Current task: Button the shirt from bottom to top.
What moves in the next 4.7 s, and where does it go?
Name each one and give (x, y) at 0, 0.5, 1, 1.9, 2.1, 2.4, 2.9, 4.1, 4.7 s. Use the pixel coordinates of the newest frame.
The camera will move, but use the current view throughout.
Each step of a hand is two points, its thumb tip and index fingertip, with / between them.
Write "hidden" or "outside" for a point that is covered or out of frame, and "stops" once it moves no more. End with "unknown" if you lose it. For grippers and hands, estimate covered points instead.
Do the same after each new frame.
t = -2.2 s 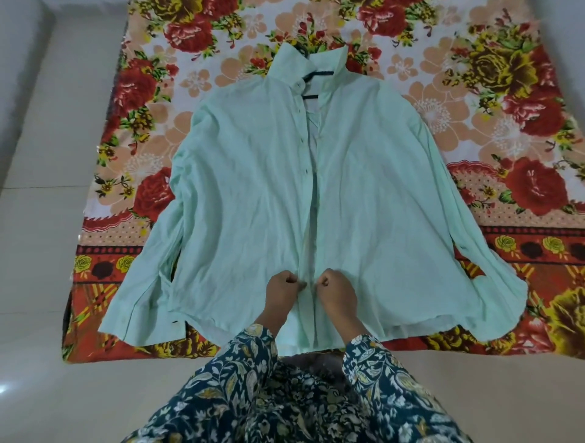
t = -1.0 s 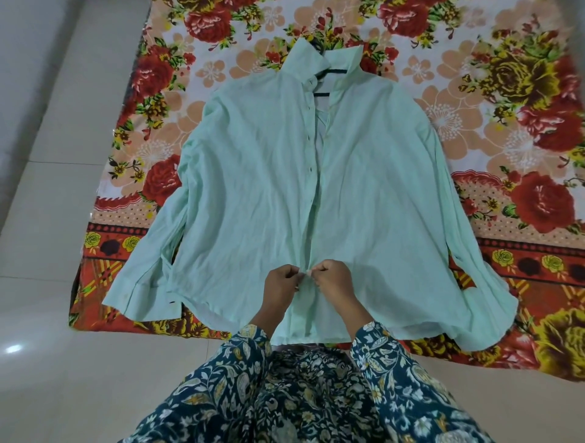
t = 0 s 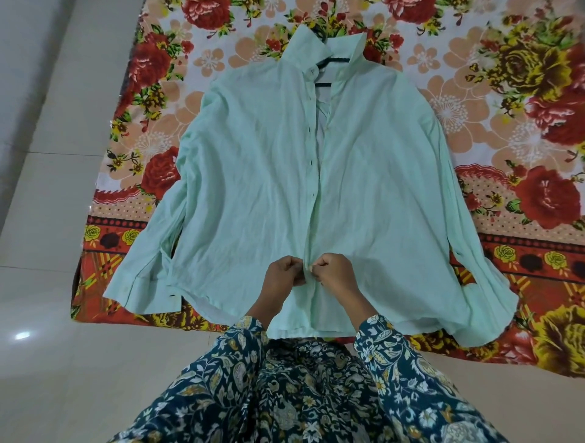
left hand: (300, 265)/(307, 268) (305, 268)/(305, 271) (307, 225)/(303, 223) (297, 233)/(302, 228) (306, 235)/(303, 233) (308, 230)/(307, 232) (312, 193)/(307, 190) (297, 190)/(301, 192) (299, 190)/(300, 191)
right hand: (313, 268)/(312, 272) (310, 265)/(315, 277) (325, 232)/(319, 234) (312, 229)/(307, 230) (311, 228)/(309, 232) (317, 229)/(316, 231) (328, 197)/(323, 196) (325, 192)/(323, 196) (316, 190)/(311, 193)

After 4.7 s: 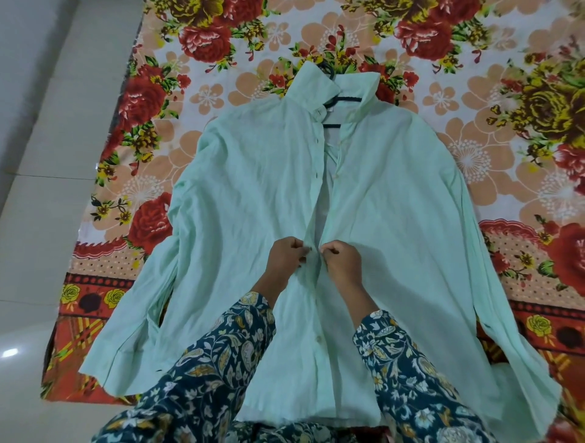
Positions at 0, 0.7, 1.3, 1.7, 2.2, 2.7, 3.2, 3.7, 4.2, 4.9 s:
mint green button-up shirt: (314, 250) (316, 249) (322, 246) (324, 243) (327, 247) (316, 246) (318, 246) stops
left hand: (306, 249)/(307, 253) (309, 251)/(311, 251) (308, 243)/(310, 249) (319, 249)/(322, 253) (328, 206)/(316, 205) (304, 209)/(305, 210) (310, 208)/(319, 208) (314, 210)/(316, 208) (321, 208)/(318, 207) (322, 205)/(319, 207)
right hand: (325, 249)/(319, 251) (319, 249)/(319, 253) (332, 249)/(328, 252) (329, 248)/(329, 250) (342, 210)/(333, 208) (328, 207)/(327, 210) (320, 207)/(318, 209) (316, 203)/(321, 205) (328, 206)/(327, 209) (332, 206)/(331, 207)

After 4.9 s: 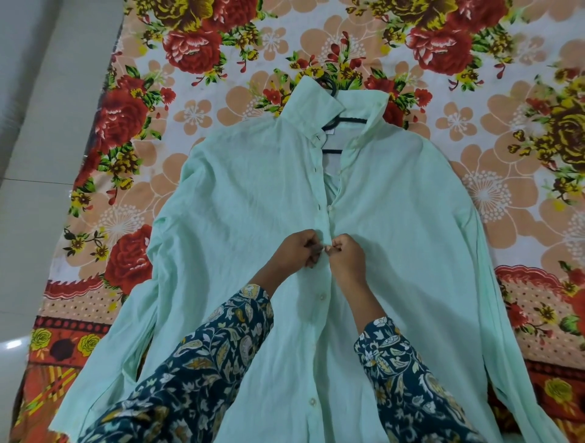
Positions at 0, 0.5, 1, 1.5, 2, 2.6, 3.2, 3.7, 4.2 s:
mint green button-up shirt: (318, 293) (320, 282) (317, 281) (320, 278) (321, 263) (321, 249) stops
left hand: (319, 246)/(315, 251) (319, 203)/(312, 198) (317, 201)/(316, 206) (315, 204)/(318, 204) (326, 163)/(317, 165) (318, 160)/(314, 156) (314, 155)/(322, 155) (317, 161)/(320, 155) (316, 160)/(320, 163)
right hand: (330, 246)/(329, 246) (336, 204)/(333, 202) (325, 203)/(325, 203) (322, 199)/(324, 202) (342, 167)/(340, 167) (341, 164)/(334, 163) (324, 157)/(324, 153) (329, 156)/(325, 152) (329, 154)/(330, 154)

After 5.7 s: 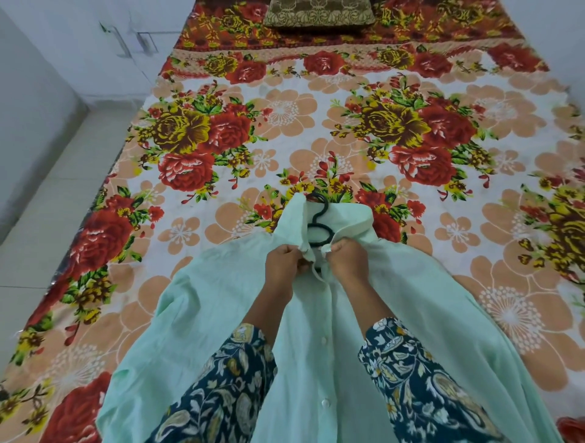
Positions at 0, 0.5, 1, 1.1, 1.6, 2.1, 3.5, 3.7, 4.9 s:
left hand: (303, 254)/(306, 256) (310, 252)/(316, 250) (311, 245)/(319, 247) (310, 248)/(314, 248) (316, 246)/(315, 251) (318, 246)/(318, 249) (312, 248)/(317, 252) (313, 246)/(315, 252) (321, 246)/(314, 253)
right hand: (330, 250)/(330, 252) (322, 250)/(321, 247) (327, 251)/(324, 249) (324, 252)/(322, 247) (320, 240)/(316, 243) (329, 246)/(325, 241) (321, 251)/(322, 249) (319, 254)/(319, 250) (328, 252)/(321, 253)

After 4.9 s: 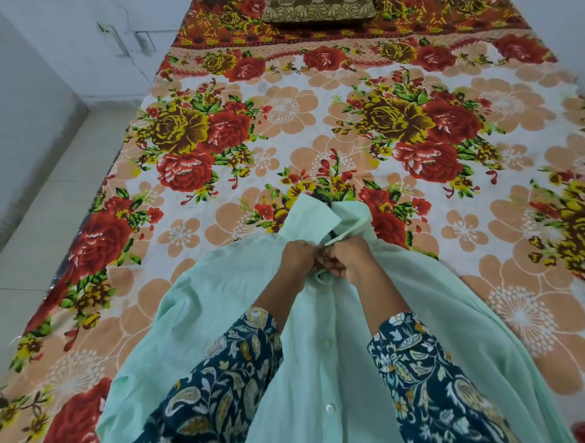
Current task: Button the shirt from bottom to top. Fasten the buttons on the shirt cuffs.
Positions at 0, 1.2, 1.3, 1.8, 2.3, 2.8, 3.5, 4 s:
mint green button-up shirt: (326, 353) (326, 353) (326, 352) (340, 420) (340, 420) (332, 430) (329, 437) outside
left hand: (324, 246)/(317, 254) (323, 251)/(321, 254) (325, 252)/(323, 254) (266, 307)/(277, 309) outside outside outside outside
right hand: (332, 253)/(324, 253) (330, 251)/(329, 249) (333, 250)/(331, 249) (319, 316)/(311, 317) outside outside outside outside

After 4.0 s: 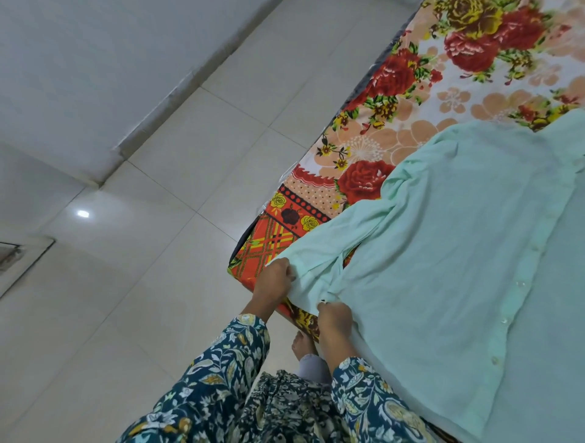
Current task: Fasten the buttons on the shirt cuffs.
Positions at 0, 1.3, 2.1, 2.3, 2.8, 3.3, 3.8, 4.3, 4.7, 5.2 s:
mint green button-up shirt: (484, 279) (483, 281) (485, 282) (485, 283) (510, 298) (510, 298) (529, 301) outside outside outside
left hand: (284, 279)/(290, 278) (297, 269)/(304, 268) (305, 262)/(307, 267) (303, 264)/(302, 265) (387, 283)/(397, 285) outside outside outside outside outside
right hand: (321, 304)/(318, 310) (327, 260)/(320, 257) (315, 264)/(321, 260) (314, 272)/(319, 267) (437, 310)/(437, 302) outside outside outside outside outside

